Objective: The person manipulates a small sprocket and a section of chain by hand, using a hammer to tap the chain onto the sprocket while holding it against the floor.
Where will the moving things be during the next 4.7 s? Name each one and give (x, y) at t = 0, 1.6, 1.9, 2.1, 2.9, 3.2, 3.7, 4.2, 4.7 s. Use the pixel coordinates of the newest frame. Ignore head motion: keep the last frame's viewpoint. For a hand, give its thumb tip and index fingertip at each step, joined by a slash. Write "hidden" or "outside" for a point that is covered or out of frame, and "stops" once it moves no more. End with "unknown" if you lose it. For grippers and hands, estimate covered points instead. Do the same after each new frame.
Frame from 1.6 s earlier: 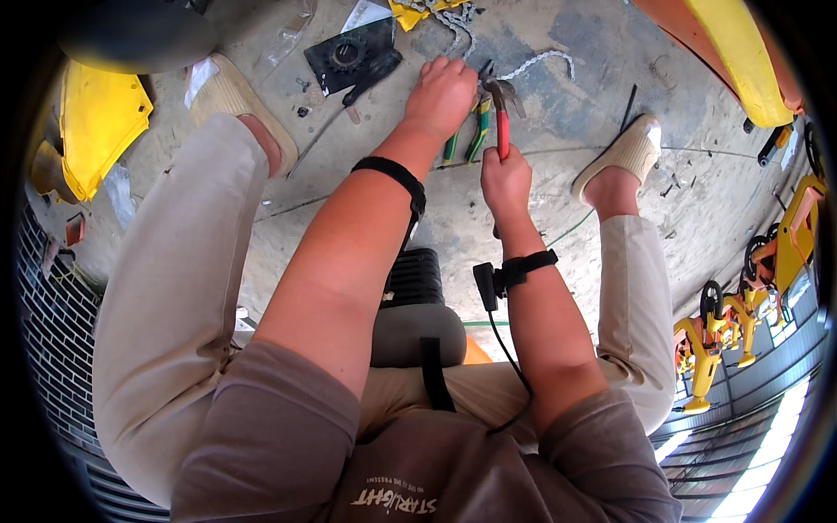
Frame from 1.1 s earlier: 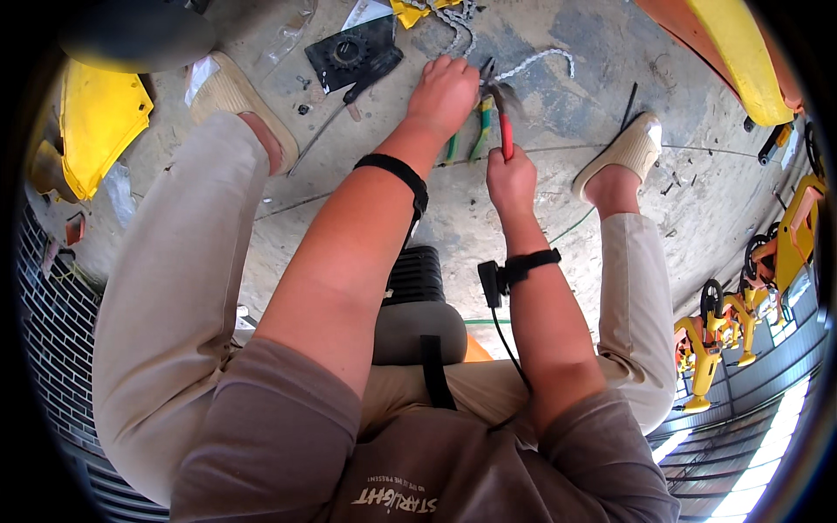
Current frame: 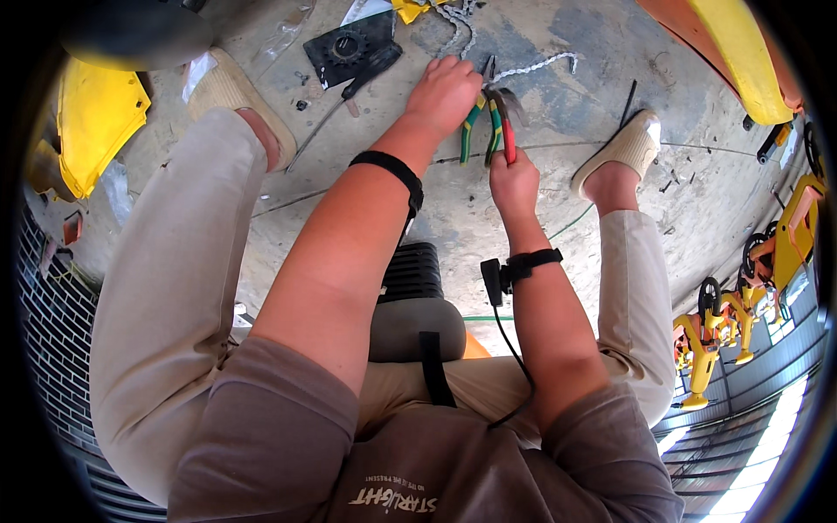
claw hammer with red and black handle: (509, 141) (540, 139) (531, 147) (525, 150) (743, 414) (729, 473) (767, 283) (748, 263) (750, 260)
short silver chain section: (526, 69) (525, 55) (525, 55) (527, 56) (679, 187) (729, 457) hidden hidden hidden
left hand: (466, 93)/(469, 93) (473, 98)/(476, 96) (473, 97)/(476, 98) (472, 97)/(476, 98) (646, 190)/(644, 156) (683, 510)/(723, 468) unknown
right hand: (500, 151)/(502, 158) (523, 143)/(525, 154) (517, 154)/(518, 159) (514, 154)/(515, 159) (724, 291)/(689, 284) unknown

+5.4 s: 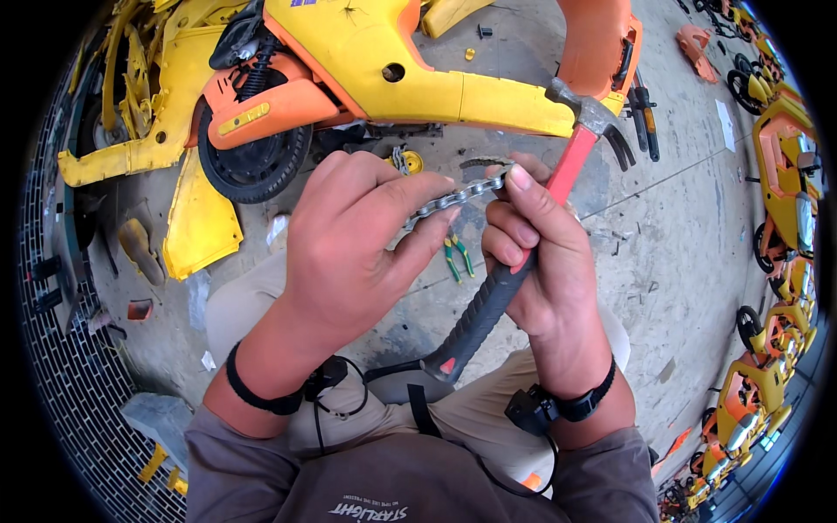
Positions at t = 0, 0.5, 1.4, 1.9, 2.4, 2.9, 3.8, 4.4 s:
claw hammer with red and black handle: (547, 212) (557, 212) (582, 199) (486, 205) (418, 226) (423, 259) stops
short silver chain section: (489, 184) (486, 181) (501, 169) (376, 202) (214, 193) (200, 220) (327, 197) (349, 131)
small black sprocket: (359, 219) (359, 219) (359, 219) (359, 219) (359, 219) (361, 223) (392, 225) (385, 165)
left hand: (427, 214)/(437, 184) (428, 204)/(427, 176) (428, 205)/(437, 186) (366, 140)/(371, 127) (194, 205)/(202, 189) (180, 229)/(207, 210) (307, 185)/(336, 161) (317, 134)/(326, 118)
right hand: (523, 174)/(514, 157) (522, 178)/(518, 161) (551, 152)/(549, 141) (471, 184)/(471, 189) (396, 246)/(407, 233) (368, 235)/(370, 218) (394, 236)/(413, 167) (381, 172)/(402, 131)

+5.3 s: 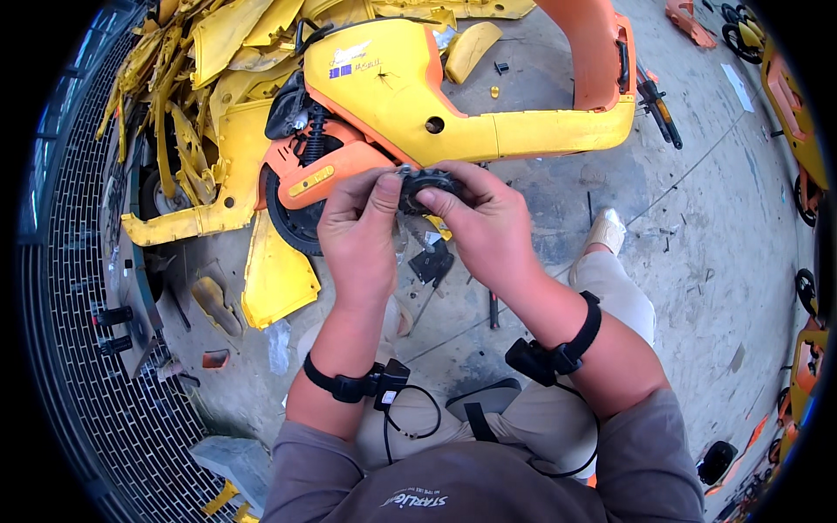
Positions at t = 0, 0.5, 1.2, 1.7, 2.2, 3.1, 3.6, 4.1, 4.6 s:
short silver chain section: (411, 173) (418, 160) (415, 158) (435, 147) (425, 146) (440, 153) (441, 146) (434, 142) (432, 142)
small black sprocket: (430, 191) (419, 183) (448, 160) (462, 149) (446, 150) (464, 147) stops
left hand: (390, 179)/(391, 170) (412, 189)/(405, 154) (425, 185)/(416, 154) (445, 186)/(433, 161) (437, 171)/(425, 147) (435, 174)/(437, 149) (437, 173)/(441, 153) (434, 172)/(442, 152) (447, 189)/(441, 149)
right hand: (428, 195)/(431, 173) (428, 185)/(427, 161) (472, 161)/(471, 134) (484, 147)/(483, 123) (468, 153)/(453, 149) (469, 148)/(451, 171) (470, 152)/(453, 172) (461, 156)/(444, 173) (467, 156)/(445, 165)

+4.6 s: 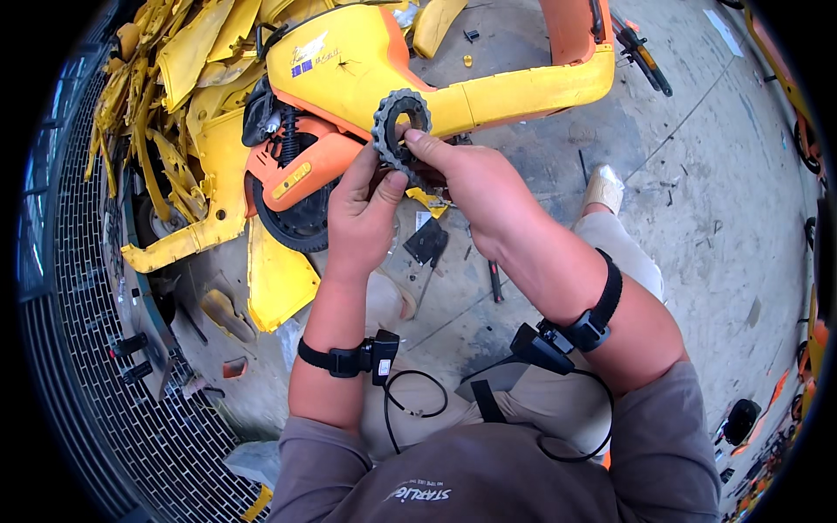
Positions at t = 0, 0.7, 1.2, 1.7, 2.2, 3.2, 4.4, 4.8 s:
short silver chain section: (379, 124) (372, 116) (353, 112) (353, 135) (364, 142) (371, 146) (415, 159) (409, 162)
small black sprocket: (403, 127) (399, 127) (387, 127) (388, 127) (396, 129) (403, 130) (379, 157) (375, 170)
left hand: (401, 171)/(393, 129) (389, 173)/(389, 128) (365, 163)/(391, 129) (357, 164)/(391, 135) (362, 163)/(400, 134) (363, 158)/(409, 132) (381, 159)/(395, 163) (382, 160)/(390, 174)
right hand: (416, 132)/(399, 145) (411, 139)/(397, 171) (406, 177)/(408, 176) (403, 182)/(432, 137) (425, 178)/(405, 116) (425, 176)/(403, 132) (410, 176)/(404, 160) (405, 178)/(397, 175)

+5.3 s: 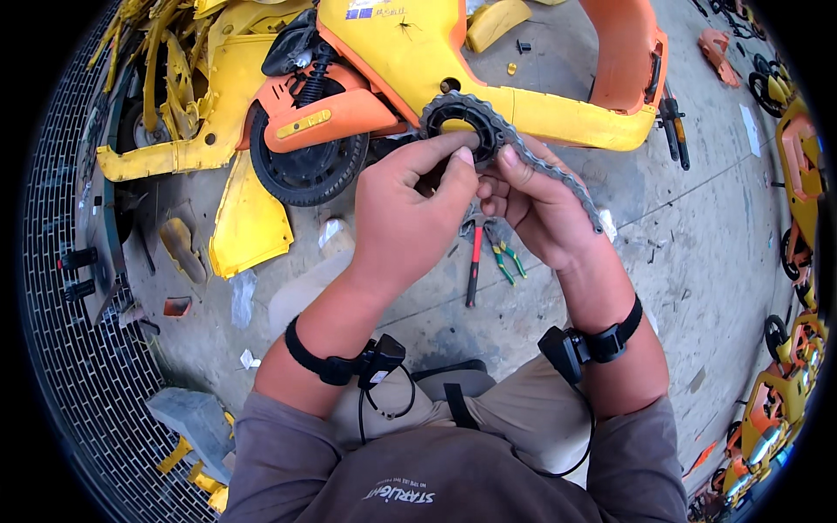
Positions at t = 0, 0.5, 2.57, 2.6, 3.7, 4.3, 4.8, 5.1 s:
short silver chain section: (504, 126) (520, 121) (467, 113) (466, 111) (462, 107) (466, 108) (448, 115) (441, 113)
small black sprocket: (459, 132) (475, 127) (500, 123) (499, 121) (499, 121) (503, 121) (483, 123) (477, 122)
left hand: (466, 154)/(468, 142) (419, 117)/(420, 93) (449, 139)/(505, 139) (450, 140)/(505, 139) (464, 143)/(501, 136) (463, 139)/(506, 139) (461, 134)/(489, 137) (458, 128)/(486, 132)
right hand: (509, 151)/(477, 139) (522, 148)/(487, 135) (501, 170)/(508, 136) (501, 170)/(509, 135) (501, 171)/(558, 83) (498, 171)/(557, 84) (488, 174)/(528, 98) (497, 152)/(488, 140)

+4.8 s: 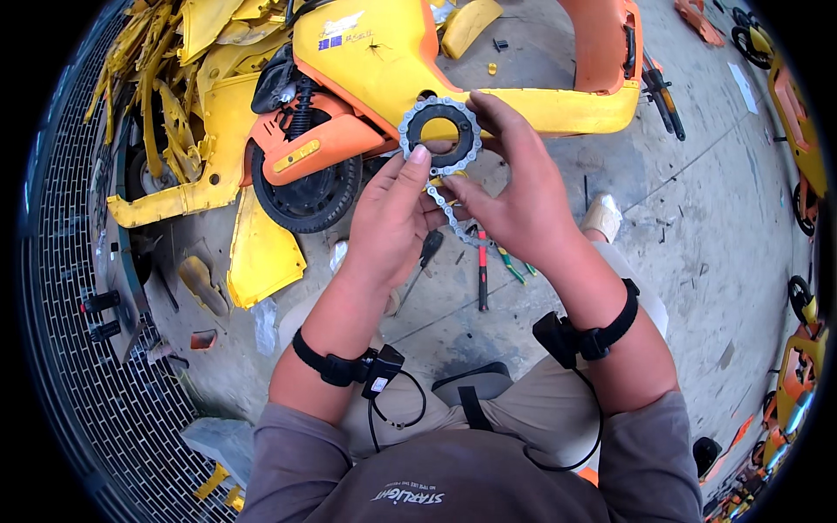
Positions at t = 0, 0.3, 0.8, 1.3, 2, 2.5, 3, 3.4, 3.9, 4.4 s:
short silver chain section: (404, 133) (400, 133) (412, 133) (419, 110) (503, 116) (507, 123) (521, 130) (488, 125) (434, 112) (449, 131)
small black sprocket: (439, 135) (435, 135) (445, 139) (427, 142) (463, 180) (471, 210) (467, 202) (436, 166) (401, 141) (424, 151)
left hand: (418, 150)/(450, 146) (414, 145)/(447, 142) (424, 149)/(451, 152) (403, 138)/(427, 138) (446, 169)/(451, 151) (467, 195)/(465, 172) (455, 189)/(459, 168) (418, 157)/(417, 136) (370, 136)/(370, 118) (392, 153)/(392, 128)
right hand: (453, 182)/(477, 101) (456, 160)/(452, 149) (472, 157)/(466, 163) (506, 138)/(493, 145) (576, 91)/(554, 90) (583, 85)/(561, 84) (597, 93)/(577, 86) (582, 107)/(565, 104) (512, 189)/(500, 174) (479, 201)/(477, 174)

